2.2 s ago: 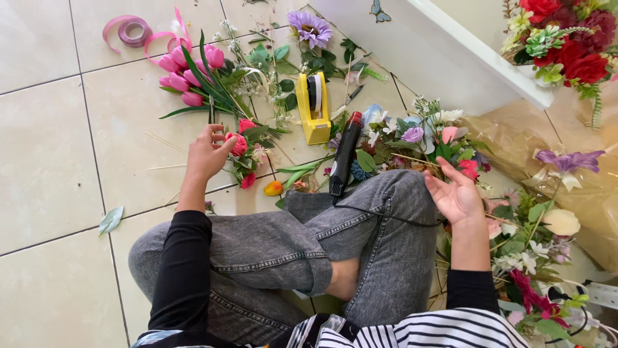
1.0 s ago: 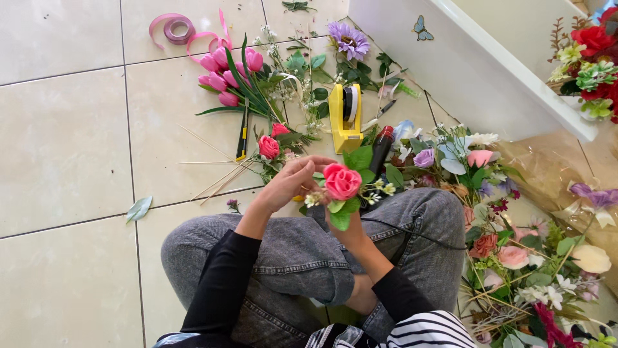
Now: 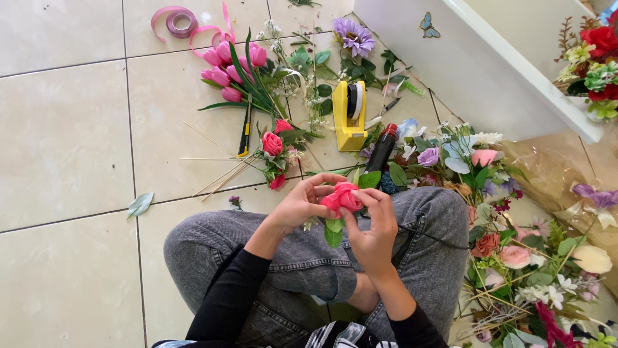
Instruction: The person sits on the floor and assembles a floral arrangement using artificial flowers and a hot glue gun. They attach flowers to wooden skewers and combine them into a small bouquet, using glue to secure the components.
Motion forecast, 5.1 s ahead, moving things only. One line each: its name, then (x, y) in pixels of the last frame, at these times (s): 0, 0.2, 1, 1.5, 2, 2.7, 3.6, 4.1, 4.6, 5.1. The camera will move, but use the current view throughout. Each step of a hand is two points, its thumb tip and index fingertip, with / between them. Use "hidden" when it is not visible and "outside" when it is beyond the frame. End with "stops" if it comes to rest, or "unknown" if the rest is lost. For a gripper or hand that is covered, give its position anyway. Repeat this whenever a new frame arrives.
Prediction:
black heat gun with red nozzle: (380, 155) (380, 155) (380, 155) (380, 155) (380, 155) (381, 157) (428, 245) (399, 277) (393, 277) (388, 276)
coral rose with green leaves on a skewer: (343, 199) (346, 200) (334, 204) (341, 203) (338, 198) (331, 187) (330, 191) stops
left hand: (340, 219)/(347, 179) (336, 220)/(348, 179) (320, 211)/(342, 179) (336, 196)/(347, 179) (331, 185)/(342, 176) (325, 183)/(330, 170) (329, 174)/(334, 185) (335, 191)/(338, 181) (328, 182)/(341, 181) (328, 174)/(341, 185)
right hand: (343, 205)/(354, 191) (343, 212)/(367, 194) (355, 207)/(366, 198) (351, 210)/(356, 205) (352, 211)/(353, 210) (368, 189)/(372, 167) (441, 316)/(437, 255) (412, 342)/(403, 292) (407, 343)/(396, 291) (408, 337)/(397, 294)

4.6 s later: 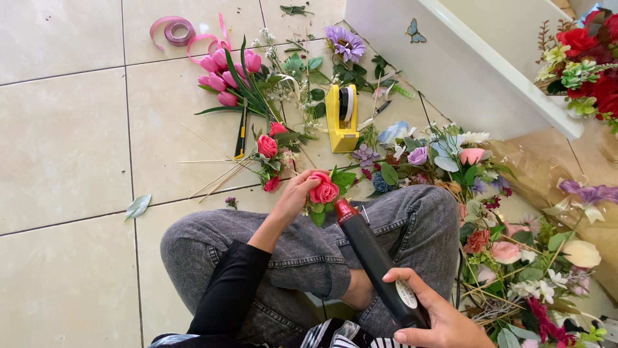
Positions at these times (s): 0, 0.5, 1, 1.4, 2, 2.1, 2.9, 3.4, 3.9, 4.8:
black heat gun with red nozzle: (380, 265) (374, 265) (377, 264) (373, 268) (373, 269) (376, 264) (371, 262) (373, 263) (376, 265) (418, 214)
coral rose with green leaves on a skewer: (323, 189) (322, 189) (323, 188) (322, 189) (323, 189) (322, 188) (324, 189) (324, 189) (325, 188) (252, 138)
left hand: (318, 179)/(331, 178) (318, 170)/(330, 181) (327, 181)/(330, 178) (321, 172)/(330, 178) (317, 171)/(329, 179) (317, 170)/(329, 179) (317, 170)/(329, 179) (317, 169)/(330, 178) (317, 169)/(330, 178) (227, 129)/(234, 131)
right hand: (393, 328)/(383, 280) (394, 322)/(384, 282) (394, 321)/(383, 281) (392, 326)/(380, 283) (390, 324)/(381, 281) (390, 326)/(380, 282) (388, 326)/(378, 278) (388, 324)/(379, 277) (392, 335)/(381, 278) (406, 247)/(422, 211)

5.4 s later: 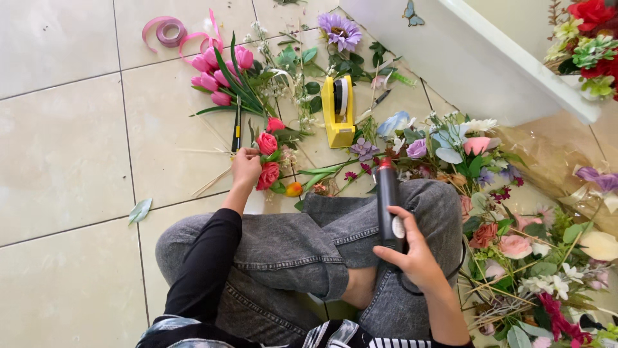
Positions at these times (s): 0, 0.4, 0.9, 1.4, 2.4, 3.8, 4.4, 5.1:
black heat gun with red nozzle: (389, 207) (358, 165) (352, 166) (351, 169) (351, 169) (358, 170) (402, 226) (373, 242)
coral rose with green leaves on a skewer: (267, 175) (266, 176) (255, 181) stops
light pink rosebud on a skewer: (477, 145) (477, 145) (477, 145) (474, 145) outside (312, 147) (306, 161) (306, 169)
left hand: (256, 158)/(258, 152) (252, 153)/(253, 150) (256, 148)/(253, 146) (265, 141)/(259, 136) (270, 138)/(265, 135) (302, 161)/(303, 144) (298, 179)/(298, 161) (319, 181)/(307, 170)
right hand: (374, 249)/(386, 209) (329, 202)/(342, 173) (346, 198)/(357, 177) (467, 172)/(473, 174) (524, 128)/(552, 110) (346, 215)/(350, 177) (419, 302)/(412, 255) (392, 300)/(379, 263)

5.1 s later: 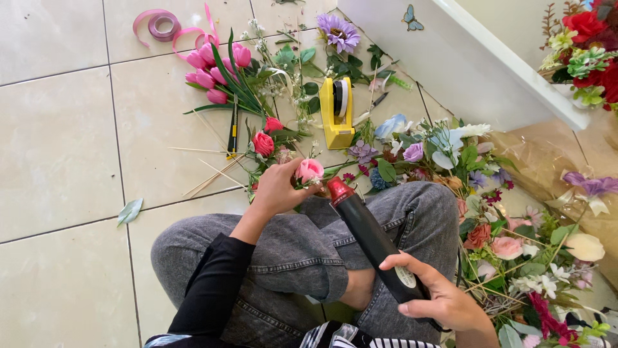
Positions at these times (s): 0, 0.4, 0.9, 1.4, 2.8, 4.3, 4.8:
black heat gun with red nozzle: (379, 246) (376, 248) (387, 245) (377, 249) (383, 250) (380, 262) (386, 254)
light pink rosebud on a skewer: (309, 171) (310, 175) (313, 179) (315, 177) (321, 181) (315, 198) (315, 198)
left hand: (323, 183)/(310, 172) (320, 181)/(304, 178) (316, 167)/(316, 180) (306, 199)/(317, 174) (315, 186)/(318, 174) (304, 202)/(316, 190) (303, 203)/(312, 186)
right hand: (398, 303)/(384, 266) (397, 308)/(380, 269) (404, 309)/(386, 259) (397, 305)/(375, 258) (405, 309)/(384, 261) (420, 323)/(389, 279) (420, 311)/(388, 271)

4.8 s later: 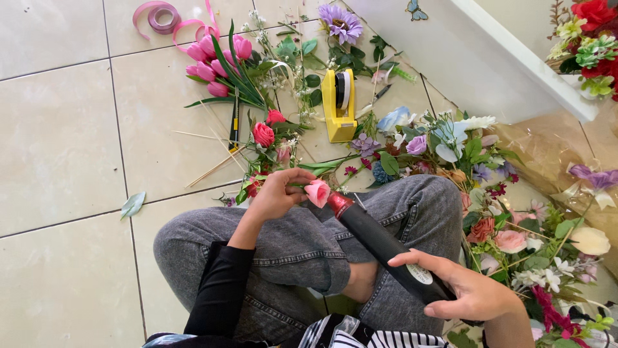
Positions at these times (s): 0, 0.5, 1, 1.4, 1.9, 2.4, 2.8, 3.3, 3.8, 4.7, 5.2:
black heat gun with red nozzle: (389, 248) (388, 251) (386, 249) (389, 251) (388, 246) (386, 248) (381, 257) (464, 180) (443, 187) stops
light pink rosebud on a skewer: (318, 192) (317, 192) (317, 191) (317, 192) (317, 192) (318, 191) (318, 190) (306, 185) (274, 151) (279, 182) (279, 182)
left hand: (306, 197)/(315, 181) (306, 196)/(314, 180) (305, 196)/(313, 180) (305, 196)/(314, 180) (306, 197)/(314, 182) (306, 197)/(315, 181) (305, 196)/(314, 181) (291, 192)/(302, 176) (258, 154)/(270, 148) (207, 151)/(202, 147) (194, 148)/(193, 145)
right hand: (423, 306)/(391, 266) (423, 309)/(391, 269) (419, 306)/(388, 268) (420, 307)/(388, 267) (417, 306)/(388, 264) (417, 310)/(388, 268) (417, 323)/(386, 274) (447, 237)/(459, 190) (432, 233)/(447, 190) (437, 233)/(449, 190) (437, 232)/(448, 190)

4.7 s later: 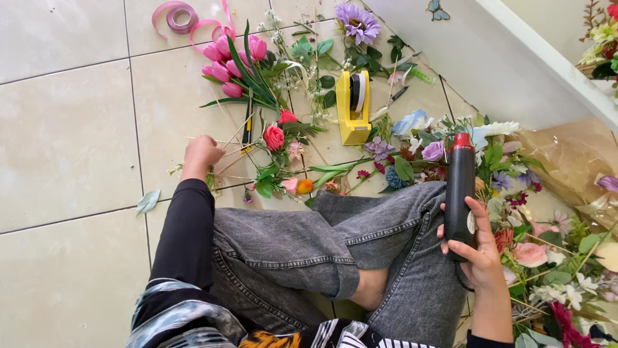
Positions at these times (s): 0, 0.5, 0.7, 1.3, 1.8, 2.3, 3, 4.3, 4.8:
black heat gun with red nozzle: (460, 195) (459, 197) (460, 196) (463, 197) (450, 193) (396, 235) (369, 276) stops
peach rose on a skewer: (484, 212) (484, 212) (484, 212) (484, 212) (484, 212) (484, 212) (484, 212) (505, 250) (375, 220)
left hand: (222, 151)/(217, 148) (208, 148)/(208, 145) (194, 143)/(193, 139) (245, 145)/(234, 139) (244, 143)/(238, 152) (235, 135)/(229, 140) (232, 133)/(232, 135) (308, 157)/(306, 156) (380, 229)/(366, 192)
right hand: (452, 244)/(466, 201) (452, 244)/(465, 201) (453, 245)/(467, 202) (455, 245)/(471, 201) (435, 254)/(449, 210) (402, 291)/(387, 253) (453, 265)/(445, 259) (477, 248)/(486, 220) (361, 221)/(366, 209)

